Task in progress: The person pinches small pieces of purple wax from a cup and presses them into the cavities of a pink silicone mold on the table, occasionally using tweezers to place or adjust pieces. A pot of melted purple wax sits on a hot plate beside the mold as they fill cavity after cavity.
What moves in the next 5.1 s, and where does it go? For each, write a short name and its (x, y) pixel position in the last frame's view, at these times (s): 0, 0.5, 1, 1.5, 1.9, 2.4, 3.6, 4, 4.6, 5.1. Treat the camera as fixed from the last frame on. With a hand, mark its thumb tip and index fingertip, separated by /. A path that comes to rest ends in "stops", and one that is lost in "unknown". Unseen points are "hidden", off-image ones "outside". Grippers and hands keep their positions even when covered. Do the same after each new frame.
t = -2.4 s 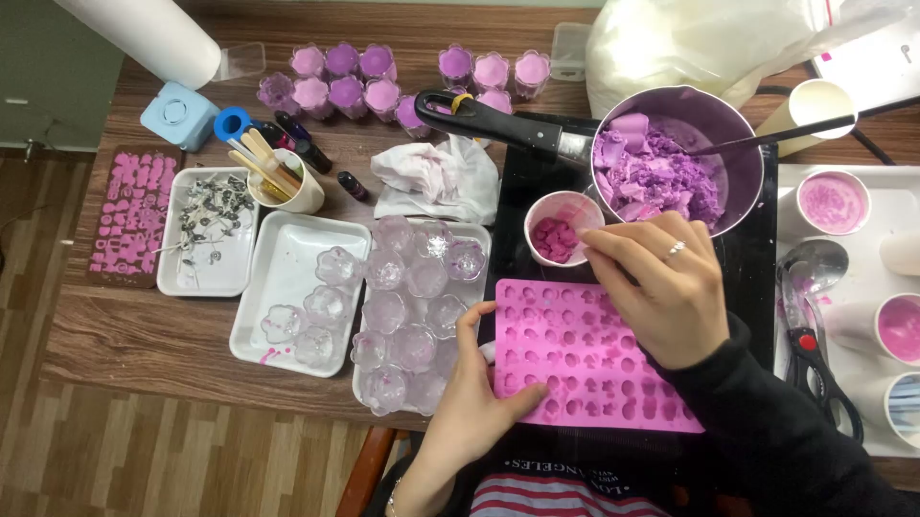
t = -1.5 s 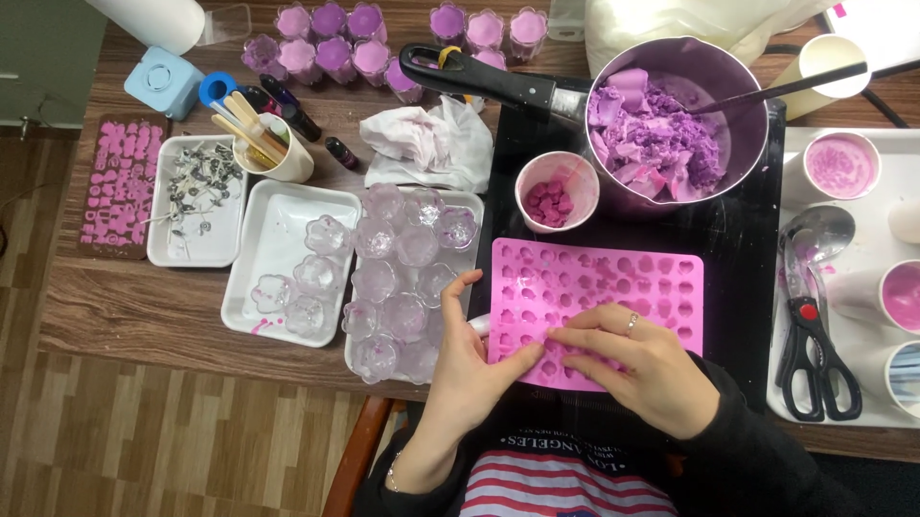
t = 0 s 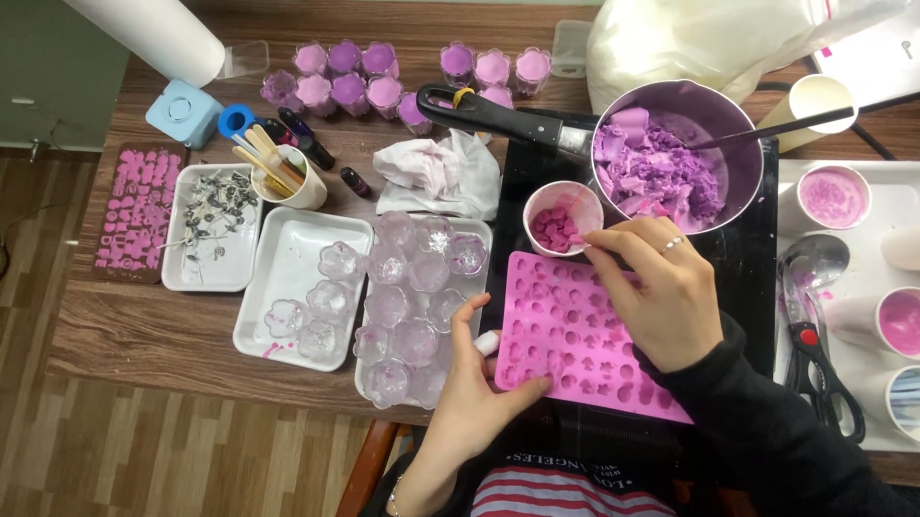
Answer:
pink silicone mold: (599, 339) (603, 334) (598, 324) (594, 327) (597, 331) (590, 344) (590, 349) (591, 357) stops
left hand: (544, 382)/(487, 296) (544, 384)/(488, 294) (539, 378)/(479, 296) (538, 382)/(477, 297) (541, 390)/(480, 301) (514, 368)/(485, 330) (558, 354)/(530, 277) (558, 348)/(531, 313) (561, 344)/(534, 303) (561, 344)/(528, 282)
right hand: (589, 251)/(591, 237) (582, 346)/(572, 320) (570, 394)/(552, 365) (568, 394)/(552, 365) (569, 390)/(562, 373) (609, 299)/(610, 281) (584, 367)/(573, 336) (578, 372)/(571, 343) stops

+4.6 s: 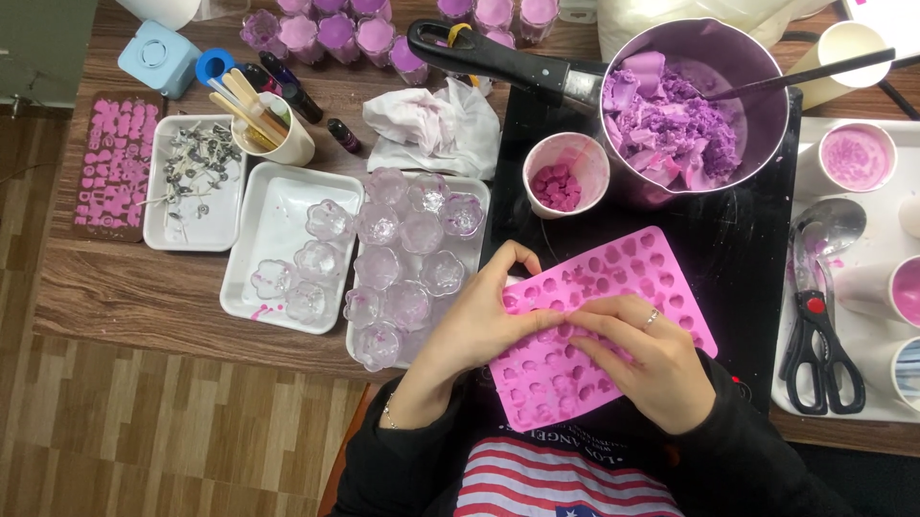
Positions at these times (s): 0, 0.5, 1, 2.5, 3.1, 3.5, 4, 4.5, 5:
pink silicone mold: (597, 329) (597, 333) (598, 333) (580, 318) (579, 329) (579, 330) (576, 332) (581, 333) (584, 334)
left hand: (563, 317)/(536, 274) (564, 318)/(530, 252) (559, 311)/(521, 236) (534, 285)/(532, 269) (540, 292)/(544, 259) (571, 296)/(573, 272) (564, 294)/(553, 278) (566, 306)/(560, 287) (565, 305)/(564, 281)
right hand: (576, 346)/(574, 315) (578, 345)/(571, 314) (583, 346)/(574, 312) (614, 276)/(612, 252) (605, 276)/(592, 264) (607, 277)/(597, 261) (589, 304)/(572, 281) (587, 301)/(578, 275) (580, 301)/(576, 273)

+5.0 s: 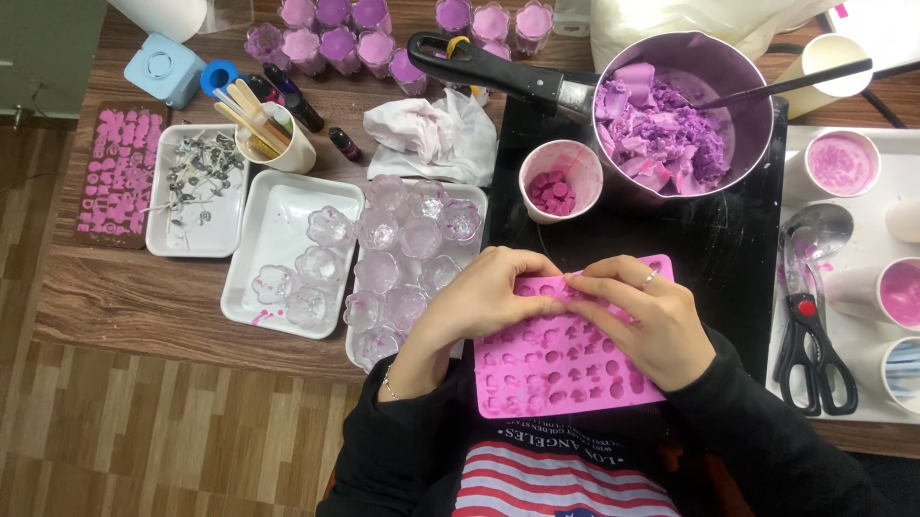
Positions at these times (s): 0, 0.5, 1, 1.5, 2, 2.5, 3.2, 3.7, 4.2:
small pink wax fragment: hidden (566, 289) (569, 286) (604, 285) (612, 286) (664, 157) (673, 147) (670, 160) hidden
left hand: (561, 311)/(559, 288) (558, 312)/(558, 289) (556, 302)/(555, 276) (552, 299)/(560, 254) (562, 285)/(576, 249) (560, 283)/(576, 246) (555, 282)/(576, 245) (559, 290)/(564, 251) (557, 299)/(549, 272)
right hand: (576, 307)/(571, 279) (580, 303)/(573, 281) (580, 298)/(576, 277) (622, 293)/(609, 281) (625, 301)/(615, 280) (682, 163)/(674, 144) (690, 155)/(684, 134) (674, 172)/(678, 145) (661, 214)/(667, 198)

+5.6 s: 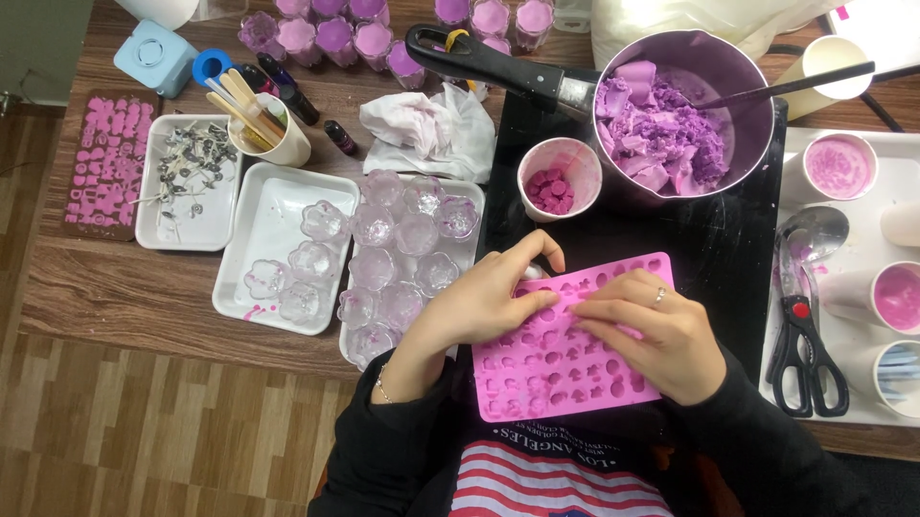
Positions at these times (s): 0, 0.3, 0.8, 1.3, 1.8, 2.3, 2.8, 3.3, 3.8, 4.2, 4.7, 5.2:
metal tweezers: (812, 293) (812, 293) (812, 293) (812, 293) (812, 293) (812, 293) (812, 293) (814, 277) (798, 267) (800, 263) (686, 338) (659, 333)
small pink wax shape: (574, 313) (596, 306) (595, 310) (591, 313) (596, 304) (601, 328) (722, 378) (755, 377) (744, 372) (673, 358) (584, 330) (560, 328)
left hand: (555, 297)/(553, 267) (558, 294)/(560, 262) (591, 326)/(596, 295) (588, 328)/(583, 306) (587, 332)/(580, 296) (595, 341)/(598, 318) (706, 386)/(721, 372) (744, 387)/(756, 371) (737, 381)/(746, 366) (671, 369)/(674, 347) (580, 341)/(586, 325) (559, 339)/(561, 321)
right hand: (587, 332)/(577, 305) (605, 323)/(604, 301) (606, 328)/(605, 306) (606, 321)/(594, 302) (611, 320)/(607, 300) (616, 359)/(606, 334) (754, 325)/(763, 302) (771, 296)/(770, 276) (756, 284)/(768, 264) (785, 279)/(796, 263) (663, 352)/(657, 319) (643, 349)/(638, 323)

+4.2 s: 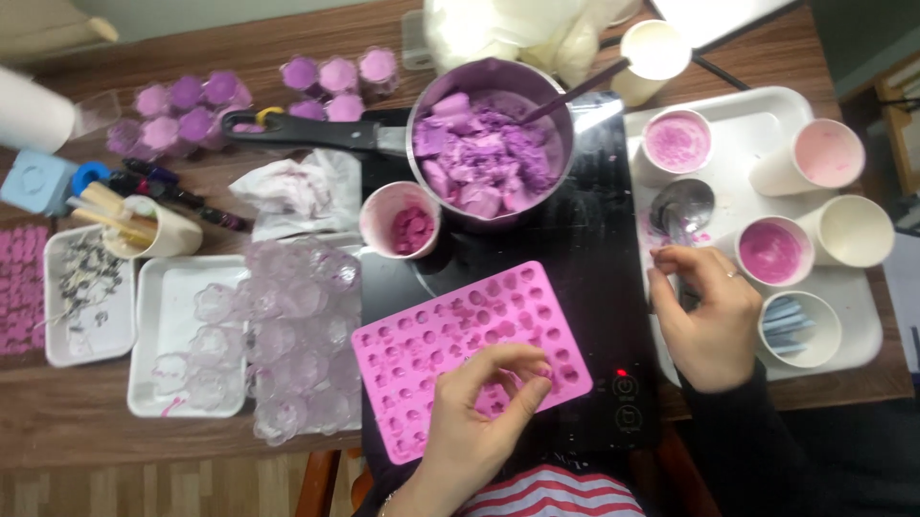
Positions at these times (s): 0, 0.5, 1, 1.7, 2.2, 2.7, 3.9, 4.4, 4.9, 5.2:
paper cup of dark pink wax shapes: (401, 221) (401, 221) (401, 221) (401, 221) (401, 221) (401, 221) (401, 221) (401, 221) (424, 231) (427, 260)
metal tweezers: (668, 250) (555, 349) (546, 345) (543, 332) (544, 333) (546, 336) (554, 340) (541, 315) (550, 316) (553, 324)
small pink wax shape: (546, 372) (457, 362) (433, 364) (442, 368) (446, 374) (452, 380) (433, 360) (418, 260) hidden hidden
left hand: (545, 384)/(546, 361) (452, 374)/(459, 356) (432, 376)/(435, 357) (440, 380)/(440, 361) (445, 386)/(448, 364) (452, 392)/(455, 368) (433, 377)/(432, 349) (416, 274)/(417, 255) (434, 283)/(425, 264) (417, 303)/(419, 295)
right hand: (657, 268)/(661, 252) (539, 367)/(523, 337) (535, 364)/(524, 340) (529, 344)/(519, 330) (527, 351)/(519, 329) (526, 355)/(519, 330) (534, 361)/(531, 332) (519, 337)/(513, 311) (530, 338)/(522, 312) (531, 345)/(524, 312)

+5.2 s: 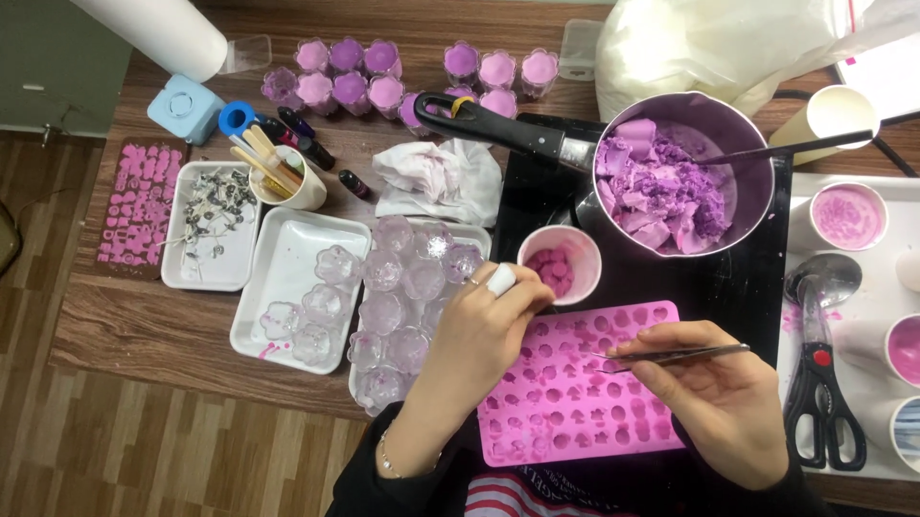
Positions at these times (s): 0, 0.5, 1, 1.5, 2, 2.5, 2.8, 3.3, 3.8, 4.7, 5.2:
metal tweezers: (671, 356) (635, 361) (627, 369) (634, 369) (628, 372) (629, 380) (629, 383) (632, 381) (675, 389) (689, 395) (689, 361)
small pink wax shape: hidden hidden hidden hidden hidden hidden hidden (593, 350) (623, 377) (600, 385) (589, 373)
left hand: (539, 307)/(543, 299) (535, 366)/(524, 333) (560, 367)/(545, 319) (564, 368)/(558, 326) (578, 357)/(563, 337) (577, 359)/(570, 342) (577, 361)/(571, 345) (577, 358)/(573, 338) (598, 411)/(592, 353) (595, 408)/(591, 367) (582, 378)/(566, 340)
right hand: (644, 373)/(643, 338) (609, 379)/(602, 335) (599, 379)/(595, 346) (600, 376)/(603, 335) (604, 373)/(595, 332) (598, 376)/(589, 336) (588, 373)/(587, 338) (590, 361)/(594, 338) (630, 391)/(622, 367) (619, 399)/(617, 376) (615, 368)/(611, 347)

